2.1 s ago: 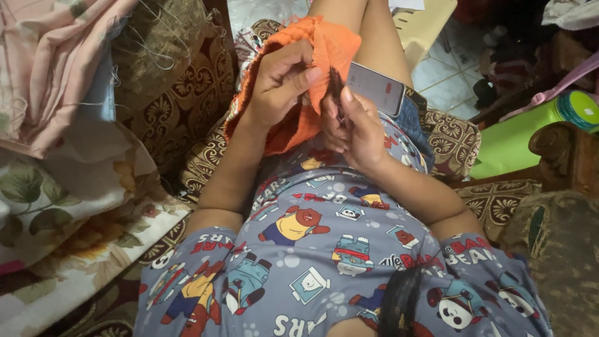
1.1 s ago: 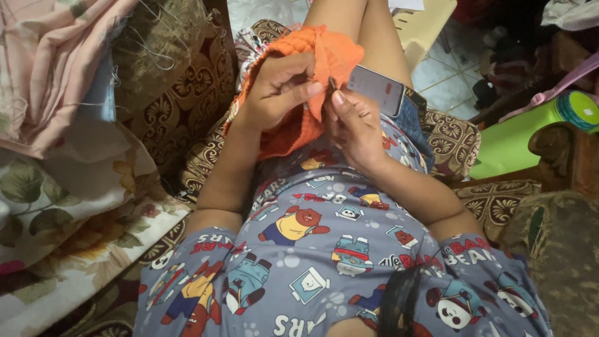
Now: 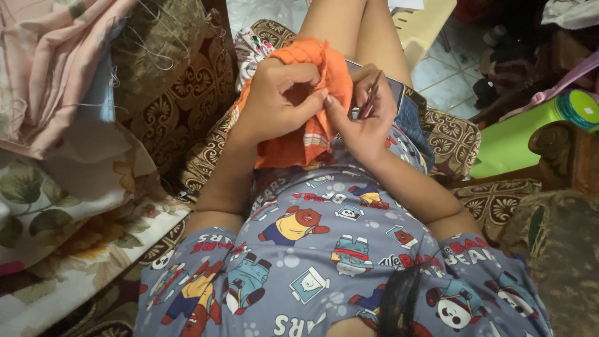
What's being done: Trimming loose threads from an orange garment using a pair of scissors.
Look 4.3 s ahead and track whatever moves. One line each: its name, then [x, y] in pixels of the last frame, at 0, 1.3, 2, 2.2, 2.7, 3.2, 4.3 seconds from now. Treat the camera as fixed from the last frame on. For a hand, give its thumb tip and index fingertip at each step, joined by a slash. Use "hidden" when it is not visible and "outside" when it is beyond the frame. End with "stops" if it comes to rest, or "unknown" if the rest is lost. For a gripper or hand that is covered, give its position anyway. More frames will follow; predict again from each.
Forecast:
orange garment with striped trim: [301, 103] [300, 98] [302, 94] stops
pink-handled thread snips: [370, 96] [334, 97] [336, 101] [338, 99] [337, 97] [341, 97] [334, 98]
left hand: [325, 88]/[303, 97] [323, 72]/[299, 84] [320, 67]/[309, 78] [322, 67]/[321, 76] [318, 66]/[310, 84] [315, 66]/[316, 79] [313, 70]/[301, 84]
right hand: [331, 93]/[360, 105] [323, 122]/[329, 119] [343, 88]/[330, 120] [346, 89]/[326, 121] [347, 89]/[323, 116] [352, 91]/[332, 119] [341, 91]/[332, 122]

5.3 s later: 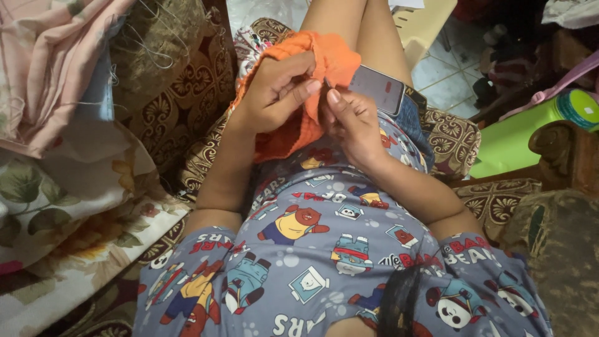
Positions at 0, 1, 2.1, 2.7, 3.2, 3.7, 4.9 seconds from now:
orange garment with striped trim: [302, 94] [297, 105] [299, 98] [296, 98] [296, 99] [305, 69] [307, 58]
pink-handled thread snips: [331, 95] [353, 95] [367, 73] [350, 110] [329, 103] [370, 41] [363, 40]
left hand: [319, 79]/[296, 91] [316, 92]/[287, 102] [324, 82]/[294, 92] [330, 80]/[295, 93] [324, 78]/[296, 87] [318, 84]/[330, 71] [141, 113]/[150, 111]
right hand: [333, 94]/[334, 125] [317, 97]/[340, 88] [338, 78]/[345, 77] [314, 119]/[321, 116] [317, 111]/[315, 104] [354, 60]/[361, 45] [347, 53]/[352, 37]

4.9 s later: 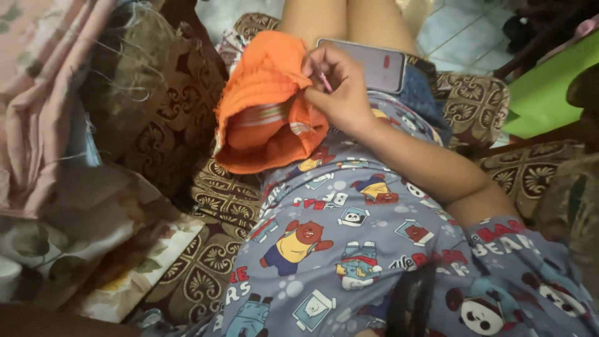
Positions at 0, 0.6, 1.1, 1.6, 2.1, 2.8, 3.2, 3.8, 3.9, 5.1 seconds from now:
orange garment with striped trim: [270, 101] [271, 109] [273, 114] [283, 88] [279, 98] [279, 106] [279, 106] [270, 105] stops
pink-handled thread snips: [321, 77] [315, 82] [333, 81] [369, 68] [345, 96] [335, 82] [336, 82] [352, 77] [352, 78] [356, 72]
left hand: [124, 169]/[134, 165] [99, 188]/[114, 184] [190, 226]/[185, 223] [319, 110]/[298, 121] [303, 86]/[291, 74] [298, 83]/[290, 57] [299, 79]/[296, 64] [325, 96]/[313, 83] [326, 97]/[315, 85] [308, 96]/[292, 102]
right hand: [308, 89]/[308, 77] [305, 96]/[306, 86] [317, 89]/[324, 88] [340, 71]/[343, 71] [315, 94]/[321, 89] [304, 86]/[312, 87] [311, 82]/[315, 82] [329, 74]/[332, 77] [327, 74]/[331, 79] [332, 73]/[333, 73]

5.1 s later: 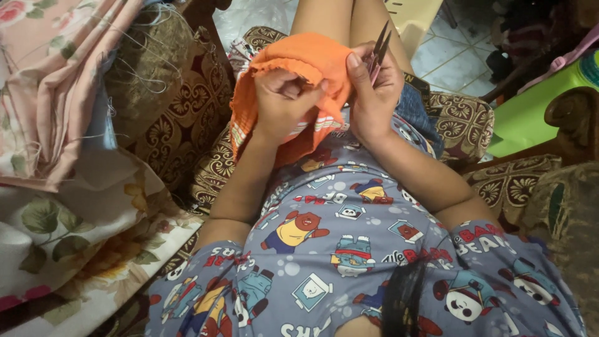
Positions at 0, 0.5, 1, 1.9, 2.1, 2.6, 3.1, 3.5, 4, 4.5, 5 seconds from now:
pink-handled thread snips: [377, 57] [373, 51] [339, 100] [330, 89] [332, 89] [332, 90] [333, 90] [334, 92] [334, 89] stops
left hand: [325, 84]/[309, 91] [316, 78]/[313, 57] [316, 76]/[313, 71] [305, 73]/[313, 72] [309, 76]/[318, 82] [311, 79]/[310, 92] [309, 78]/[320, 80] [314, 80]/[318, 90] [311, 79]/[322, 80] [313, 80]/[322, 84] [310, 81]/[318, 87]
right hand: [352, 58]/[353, 59] [348, 59]/[349, 56] [358, 97]/[335, 133] [336, 84]/[328, 112] [337, 83]/[333, 114] [337, 87]/[339, 114] [341, 86]/[332, 115] [341, 86]/[344, 116] [341, 83]/[334, 113] stops

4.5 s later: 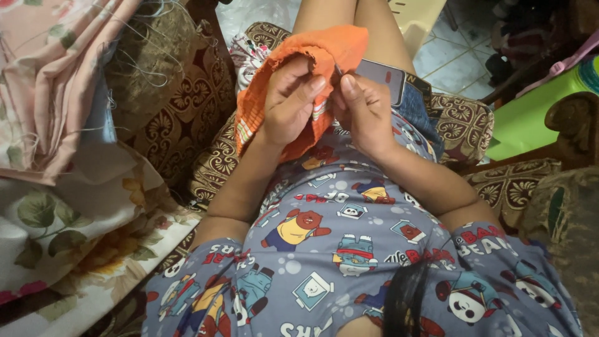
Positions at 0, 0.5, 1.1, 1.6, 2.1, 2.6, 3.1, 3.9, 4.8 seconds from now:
orange garment with striped trim: [294, 86] [293, 86] [293, 88] [295, 89] [295, 90] [295, 90] [301, 110] [291, 93] [289, 96]
pink-handled thread snips: [342, 86] [338, 87] [340, 90] [340, 91] [341, 92] [348, 96] [355, 89] [354, 75] [367, 72]
left hand: [320, 79]/[329, 83] [318, 80]/[325, 86] [314, 82]/[328, 84] [314, 85]/[298, 100] [326, 91]/[314, 109] [315, 83]/[321, 96] [313, 117]/[311, 121] [317, 55]/[314, 26] [327, 82]/[319, 84]
right hand: [348, 80]/[346, 112] [347, 82]/[341, 113] [351, 87]/[345, 118] [348, 89]/[341, 119] [347, 82]/[336, 117] [362, 92]/[348, 121] [325, 94]/[337, 93] [321, 82]/[335, 83] [336, 73]/[344, 75]

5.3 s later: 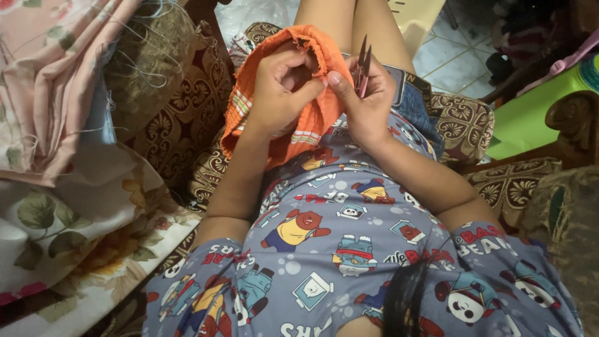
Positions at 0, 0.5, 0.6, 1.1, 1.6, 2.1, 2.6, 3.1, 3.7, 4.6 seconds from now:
orange garment with striped trim: [288, 95] [289, 96] [289, 96] [284, 96] [288, 85] [288, 85] [290, 83] [289, 87] [289, 91] [289, 93]
pink-handled thread snips: [362, 70] [361, 70] [363, 68] [374, 64] [379, 61] [371, 66] [374, 65] [371, 67] [368, 72] [366, 74]
left hand: [326, 77]/[318, 80] [325, 77]/[315, 79] [327, 76]/[317, 79] [344, 82]/[331, 87] [356, 78]/[338, 70] [355, 83]/[361, 72] [329, 62]/[301, 67] [333, 71]/[318, 81] [325, 81]/[319, 86] [327, 84]/[302, 94]
right hand: [330, 74]/[339, 77] [329, 74]/[341, 76] [332, 72]/[339, 75] [346, 73]/[350, 67] [349, 62]/[354, 64] [348, 73]/[351, 64] [343, 67]/[345, 66] [341, 67]/[343, 66] [338, 72]/[340, 72] [338, 73]/[338, 72]

